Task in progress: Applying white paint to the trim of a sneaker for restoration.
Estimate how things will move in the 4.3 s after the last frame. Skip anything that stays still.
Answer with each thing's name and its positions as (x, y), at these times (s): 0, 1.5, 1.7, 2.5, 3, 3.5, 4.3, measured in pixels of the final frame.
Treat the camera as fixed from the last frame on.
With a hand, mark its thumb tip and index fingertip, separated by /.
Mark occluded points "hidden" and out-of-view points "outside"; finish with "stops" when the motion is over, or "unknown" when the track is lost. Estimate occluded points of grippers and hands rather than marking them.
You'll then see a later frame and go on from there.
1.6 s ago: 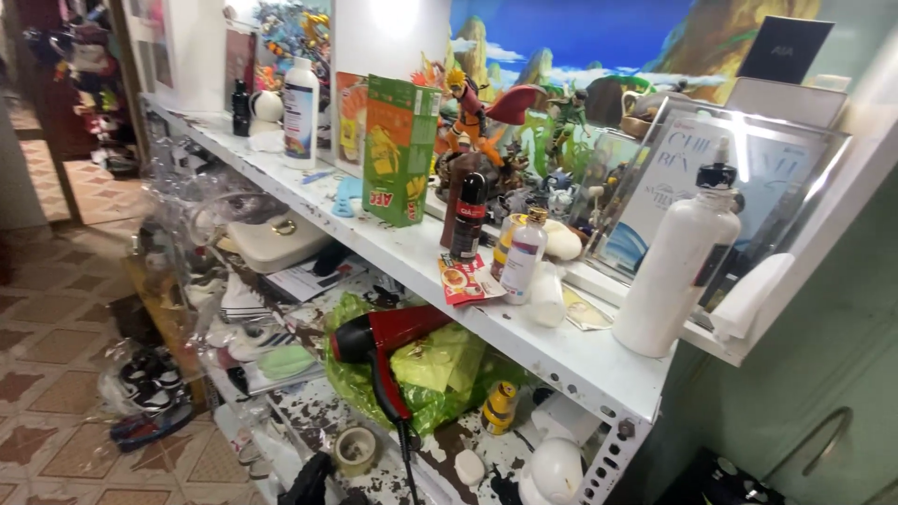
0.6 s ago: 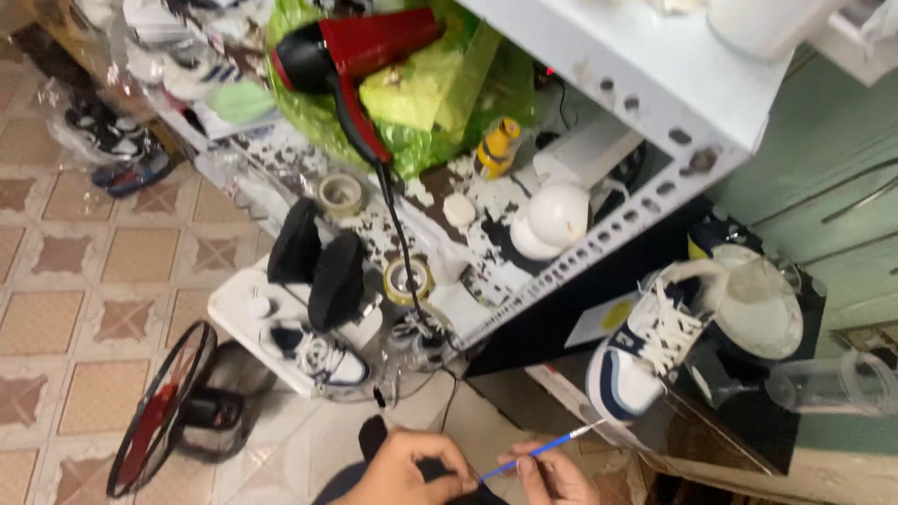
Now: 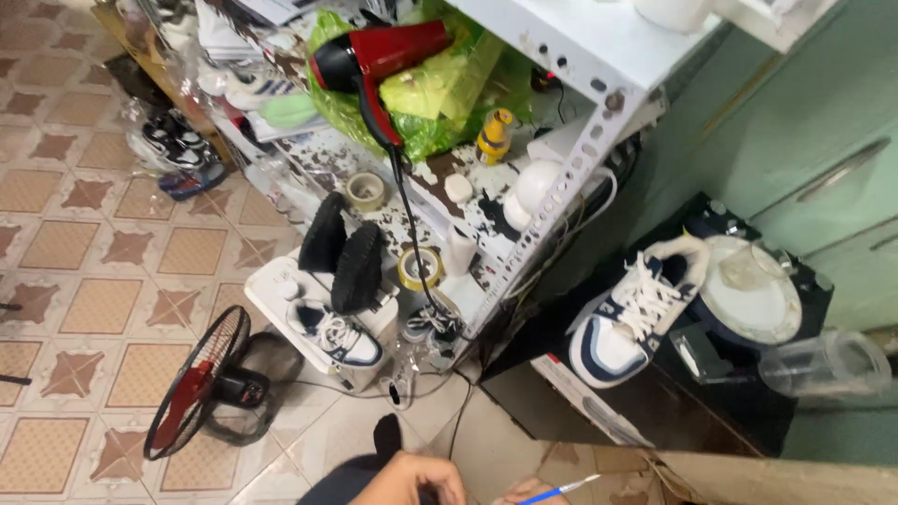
blue paintbrush: (550, 492) hidden hidden (508, 479) outside outside (867, 479)
small jar of white paint: (289, 289) (291, 287) (291, 294) (438, 453) outside (712, 488) (789, 423)
white jar lid: (286, 285) hidden (291, 291) (469, 470) outside (831, 495) (809, 391)
left hand: outside (286, 306)/(303, 281) (281, 315)/(293, 294) (427, 471)/(445, 414) (589, 473)/(600, 488) (694, 463)/outside (779, 451)/(771, 407)

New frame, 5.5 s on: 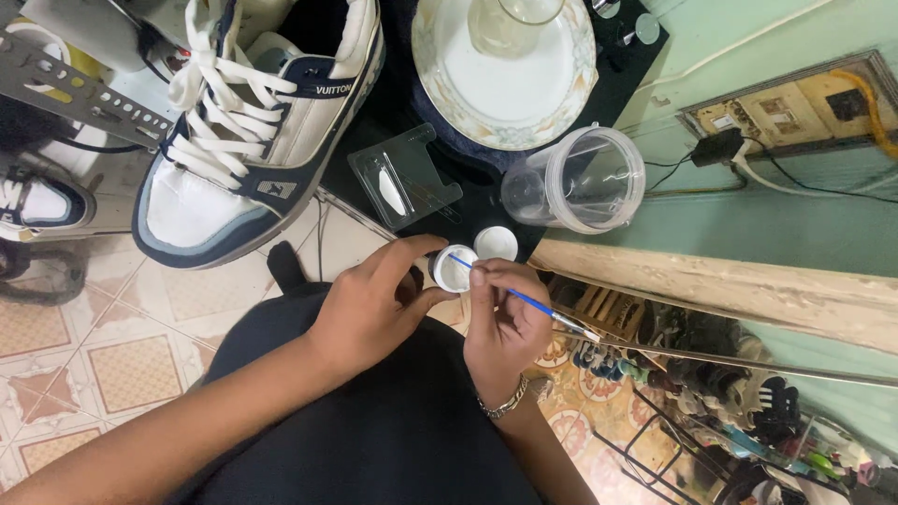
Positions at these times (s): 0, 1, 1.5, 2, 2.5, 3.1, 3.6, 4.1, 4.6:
blue paintbrush: (526, 299) (540, 331) (310, 232) (293, 216) (284, 205) (282, 203) (276, 206) stops
small jar of white paint: (452, 268) (470, 240) stops
white and navy sneaker: (255, 126) (255, 126) (266, 89) (273, 80) (269, 72) stops
left hand: (447, 294)/(437, 242) (388, 328)/(382, 303) (161, 247)/(134, 202) (175, 240)/(176, 187) (171, 237)/(171, 183) stops
right hand: (481, 278)/(498, 277) (506, 312)/(528, 319) (293, 228)/(300, 219) (272, 206)/(298, 214) (267, 199)/(289, 199) (266, 195)/(285, 196) stops

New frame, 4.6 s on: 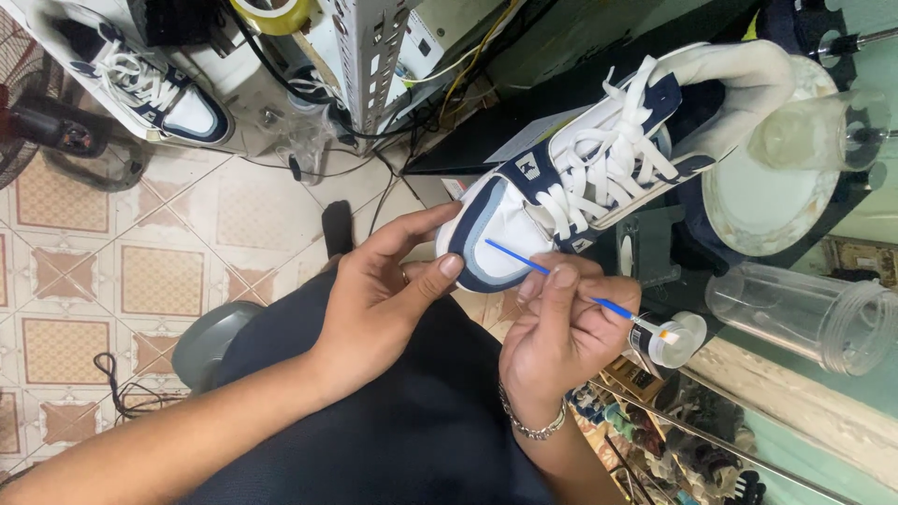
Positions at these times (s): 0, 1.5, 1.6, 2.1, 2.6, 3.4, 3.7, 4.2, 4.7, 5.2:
blue paintbrush: (578, 289) (737, 437) (723, 433) (712, 422) (746, 424) (586, 309) (576, 305) (579, 305) (717, 398) hidden
white and navy sneaker: (612, 163) (586, 192) (589, 195) (591, 201) (591, 192) (604, 193) stops
left hand: (456, 265)/(458, 209) (432, 273)/(435, 225) (435, 271)/(437, 223) (435, 274)/(431, 223) (434, 265)/(432, 215) (451, 279)/(454, 229) stops
right hand: (562, 271)/(582, 280) (731, 406)/(744, 427) (711, 398)/(725, 420) (685, 382)/(708, 402) (727, 395)/(742, 415) (561, 291)/(588, 301) (552, 288)/(581, 297) (552, 287)/(580, 296) (686, 362)/(714, 384) (456, 336)/(507, 363)

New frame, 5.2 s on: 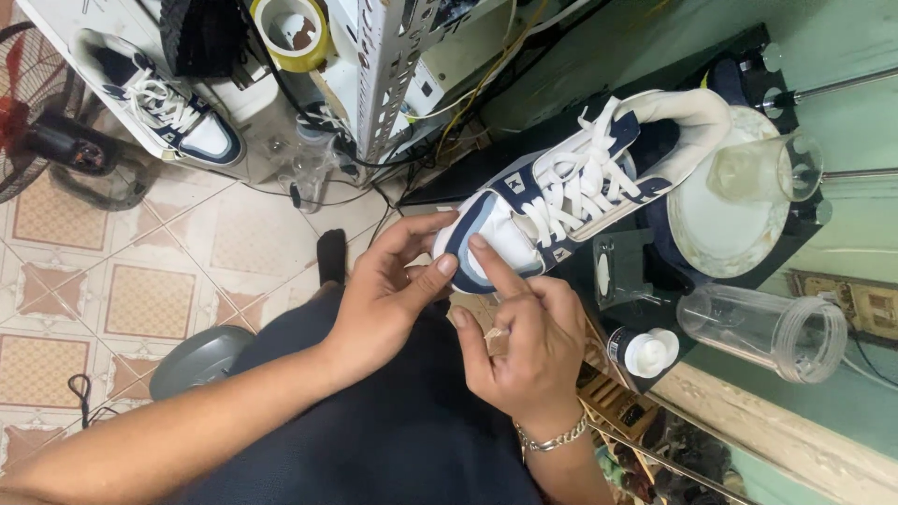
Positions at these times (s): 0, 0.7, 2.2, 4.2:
blue paintbrush: hidden hidden (717, 477) (580, 326)
small jar of white paint: (640, 353) (640, 353) (640, 353) (486, 322)
white jar lid: (664, 345) (664, 345) (664, 345) (501, 315)
white and navy sneaker: (582, 189) (581, 189) (499, 195) (586, 245)
left hand: (452, 262)/(456, 221) (450, 263)/(455, 222) (421, 274)/(430, 271) (454, 322)/(479, 301)
right hand: (458, 308)/(504, 329) (469, 301)/(517, 325) (662, 408)/(687, 444) (517, 331)/(559, 330)

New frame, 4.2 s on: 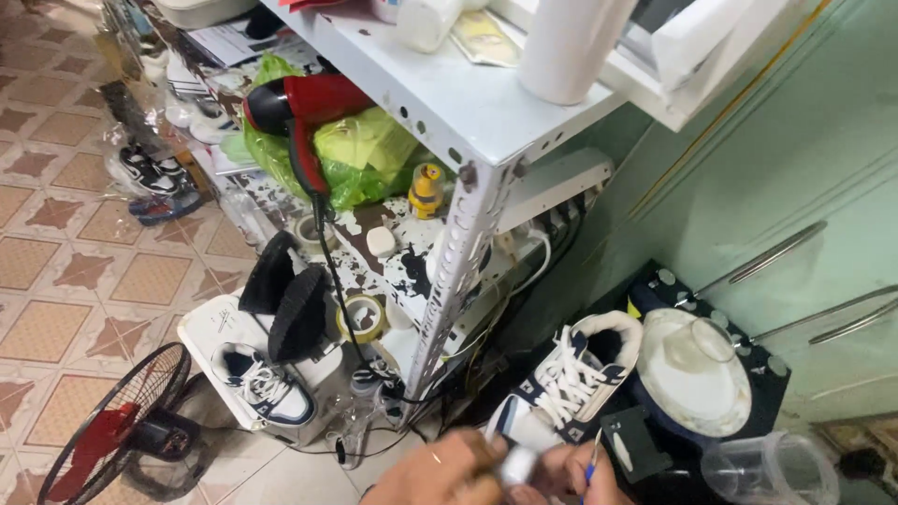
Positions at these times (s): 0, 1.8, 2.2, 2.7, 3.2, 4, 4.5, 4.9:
blue paintbrush: (592, 460) (452, 496) (335, 400) (373, 504) outside outside hidden hidden
small jar of white paint: (505, 470) (383, 196) stops
white jar lid: (519, 464) (383, 187) stops
black shoe: (300, 314) (300, 314) (300, 314) (303, 293) (300, 271) (331, 267) (318, 253) (317, 246)
left hand: (480, 477)/(493, 451) (310, 496)/(315, 482) (263, 448)/(270, 436) (309, 341)/(293, 298) (306, 314)/(292, 268) (343, 248)/(346, 246) (304, 247)/(312, 238) (276, 299)/(279, 277)
right hand: (541, 480)/(578, 469) (445, 502)/(467, 487) (320, 416)/(342, 418) (322, 444)/(332, 449) outside outside (582, 472)/(559, 430) (504, 409)/(566, 448)

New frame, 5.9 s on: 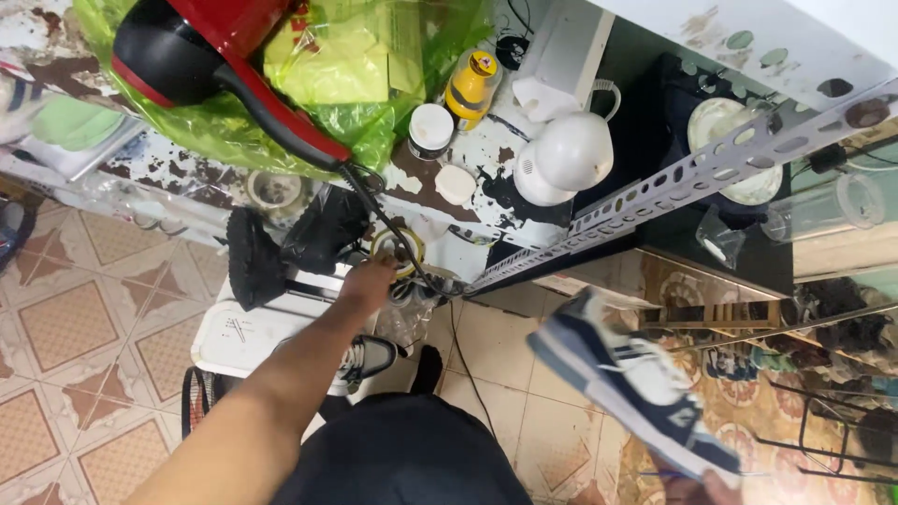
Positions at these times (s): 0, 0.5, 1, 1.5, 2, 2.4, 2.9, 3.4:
white and navy sneaker: (631, 386) (496, 377) (379, 314) (367, 290) (365, 283) (374, 276) (369, 281) (362, 288)
yellow tape roll: (397, 250) (393, 226) (388, 231) stops
black fan with red blades: (201, 397) (201, 397) (201, 397) (211, 438) (222, 442) (213, 431) (205, 435) (199, 444)
left hand: (386, 278)/(391, 263) (367, 250)/(385, 230) (281, 333)/(287, 313) (246, 480)/(246, 472) outside (247, 480)/(241, 464) (284, 427)/(280, 410) (293, 429)/(292, 414)
right hand: outside/(693, 473) (545, 421)/(569, 403) (395, 342)/(438, 308) (373, 305)/(411, 275) (376, 285)/(417, 262) (383, 278)/(425, 261) (383, 290)/(419, 261) (379, 297)/(407, 259)

